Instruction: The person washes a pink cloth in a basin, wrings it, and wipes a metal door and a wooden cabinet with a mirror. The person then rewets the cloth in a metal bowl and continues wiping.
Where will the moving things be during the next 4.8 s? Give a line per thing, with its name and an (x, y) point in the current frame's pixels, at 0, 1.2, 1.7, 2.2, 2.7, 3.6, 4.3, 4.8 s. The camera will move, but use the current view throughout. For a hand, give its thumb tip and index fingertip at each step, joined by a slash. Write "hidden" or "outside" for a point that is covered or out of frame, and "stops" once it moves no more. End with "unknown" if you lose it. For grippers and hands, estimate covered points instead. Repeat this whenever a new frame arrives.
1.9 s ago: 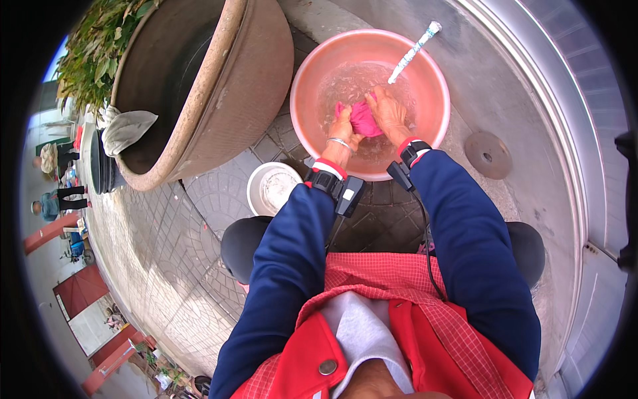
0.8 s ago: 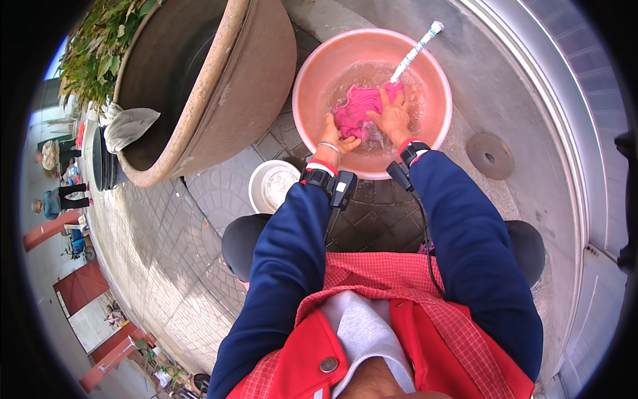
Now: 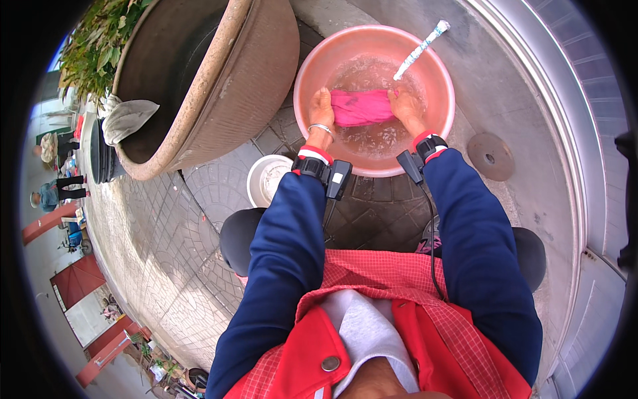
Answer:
pink cloth: (361, 107) (369, 103) (344, 118) (358, 110) (362, 130) (361, 121) (335, 130) (359, 111)
left hand: (324, 88)/(325, 90) (336, 105)/(341, 112) (335, 104)/(346, 102) (330, 104)/(343, 113) (344, 104)/(350, 105) (345, 102)/(353, 101) (330, 101)/(344, 101) (337, 107)/(347, 113)
right hand: (386, 94)/(397, 88) (386, 102)/(403, 85) (334, 104)/(342, 104) (372, 109)/(381, 97) (343, 98)/(351, 100) (357, 95)/(364, 98) (323, 110)/(330, 110) (374, 111)/(386, 103)

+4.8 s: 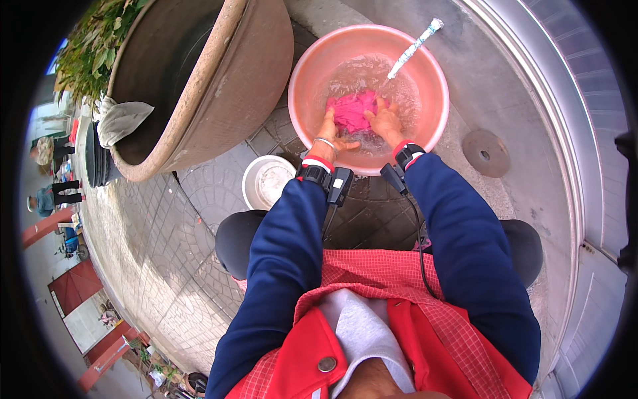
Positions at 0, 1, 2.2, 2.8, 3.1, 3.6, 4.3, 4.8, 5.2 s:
pink cloth: (353, 111) (342, 113) (361, 113) (370, 113) (353, 119) (367, 113) (341, 114) (361, 113) (331, 119)
left hand: (331, 107)/(342, 113) (327, 105)/(351, 108) (347, 101)/(349, 106) (349, 108)/(339, 111) (334, 103)/(345, 110) (351, 103)/(356, 103) (331, 99)/(346, 101) (343, 106)/(354, 117) (334, 102)/(344, 103)
right hand: (368, 111)/(380, 102) (337, 111)/(339, 112) (356, 93)/(362, 94) (393, 96)/(401, 87) (351, 112)/(350, 107) (368, 94)/(372, 88) (336, 102)/(341, 103) (366, 113)/(374, 98) (326, 106)/(332, 107)

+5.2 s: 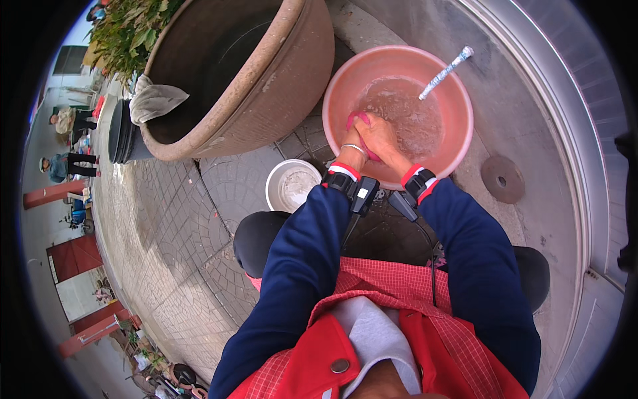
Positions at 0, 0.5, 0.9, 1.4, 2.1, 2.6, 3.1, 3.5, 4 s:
pink cloth: (360, 133) (381, 137) (365, 132) (375, 129) (374, 119) (381, 140) (340, 151) (345, 168) (354, 180)
pink plastic basin: (398, 117) (398, 117) (398, 117) (398, 117) (398, 117) (398, 117) (398, 117) (400, 117) (416, 137)
left hand: (363, 117)/(373, 119) (366, 122)/(372, 131) (356, 117)/(365, 118) (350, 111)/(369, 121) (364, 113)/(370, 111) (374, 119)/(379, 122) (323, 131)/(317, 123) (340, 145)/(337, 147) (350, 154)/(351, 155)
right hand: (358, 119)/(363, 121) (391, 132)/(404, 121) (362, 117)/(371, 120) (378, 106)/(378, 110) (376, 111)/(369, 117) (374, 112)/(357, 121) (452, 128)/(464, 115) (463, 119)/(467, 121) (488, 135)/(488, 135)

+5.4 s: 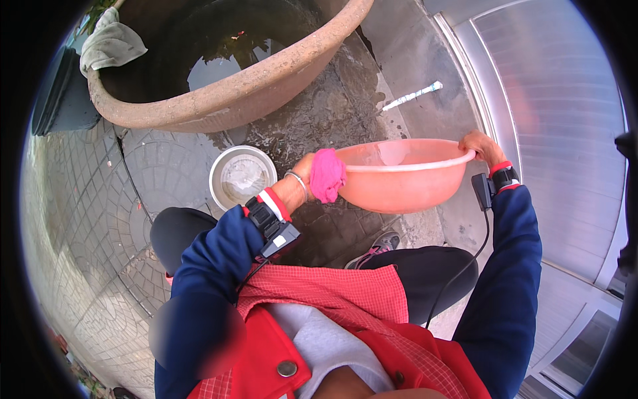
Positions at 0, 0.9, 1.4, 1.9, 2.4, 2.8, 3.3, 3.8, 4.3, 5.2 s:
pink cloth: (327, 175) (288, 166) (334, 140) (339, 125) (344, 112) (333, 116) (331, 120) (324, 130) (336, 119) (319, 129)
pink plastic basin: (401, 174) (349, 131) (353, 128) stops
left hand: (330, 147)/(340, 162) (290, 139)/(278, 138) (326, 110)/(328, 117) (325, 120)/(316, 118) (315, 98)/(306, 100) (327, 123)/(326, 120) (325, 130)/(326, 130) (315, 130)/(310, 128) (319, 122)/(319, 126) (315, 114)/(323, 120)
right hand: (462, 146)/(465, 151) (412, 148)/(413, 153) (351, 148)/(343, 136) (358, 124)/(353, 115) (377, 112)/(375, 109) (339, 137)/(345, 115) (342, 131)/(344, 130) (327, 134)/(327, 129) (350, 127)/(363, 114) (322, 124)/(319, 125)

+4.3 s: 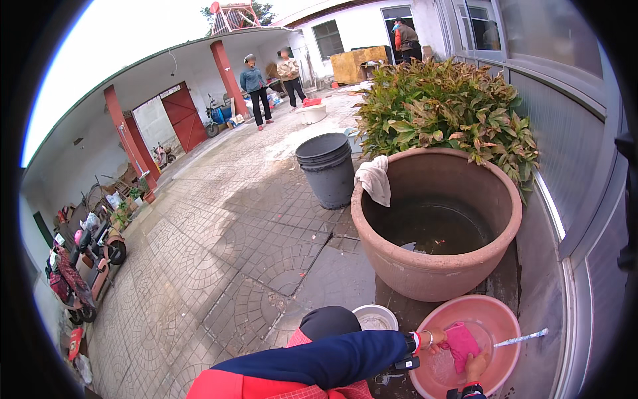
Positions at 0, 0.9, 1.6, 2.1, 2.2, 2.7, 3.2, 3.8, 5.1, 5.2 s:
pink cloth: (461, 344) (444, 342) (460, 343) (449, 347) (449, 348) (450, 350) (451, 346) (439, 356) (336, 190) (287, 144)
left hand: (448, 338)/(446, 341) (450, 329)/(451, 339) (458, 323)/(460, 340) (459, 328)/(458, 330) (460, 329)/(459, 331) (464, 330)/(461, 328) (459, 330)/(461, 334) (453, 340)/(453, 347) (329, 178)/(324, 192) (275, 140)/(271, 151)
right hand: (466, 358)/(483, 353) (448, 338)/(446, 338) (476, 328)/(470, 333) (465, 332)/(456, 332) (465, 332)/(455, 330) (468, 331)/(456, 328) (462, 333)/(453, 334) (448, 345)/(441, 350) (367, 183)/(363, 202) (330, 125)/(336, 143)

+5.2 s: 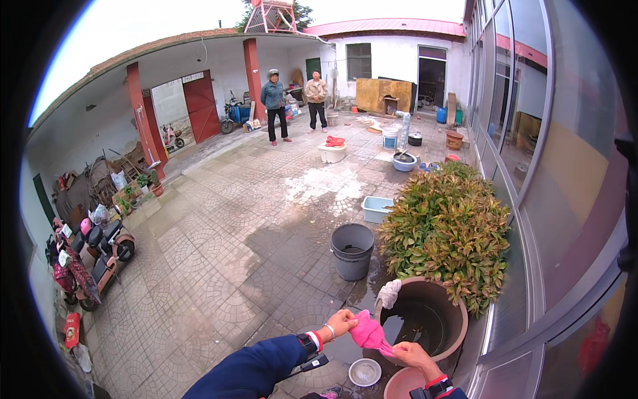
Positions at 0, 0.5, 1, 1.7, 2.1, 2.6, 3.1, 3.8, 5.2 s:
pink cloth: (369, 333) (298, 370) (178, 358) (104, 378) hidden hidden (79, 328) (141, 376) outside
left hand: (359, 320)/(353, 319) (264, 360)/(262, 356) (169, 371)/(167, 366) (98, 379)/(101, 375) unknown
right hand: (393, 348)/(392, 347) (340, 348)/(335, 338) (167, 329)/(168, 330) (101, 378)/(106, 381) unknown

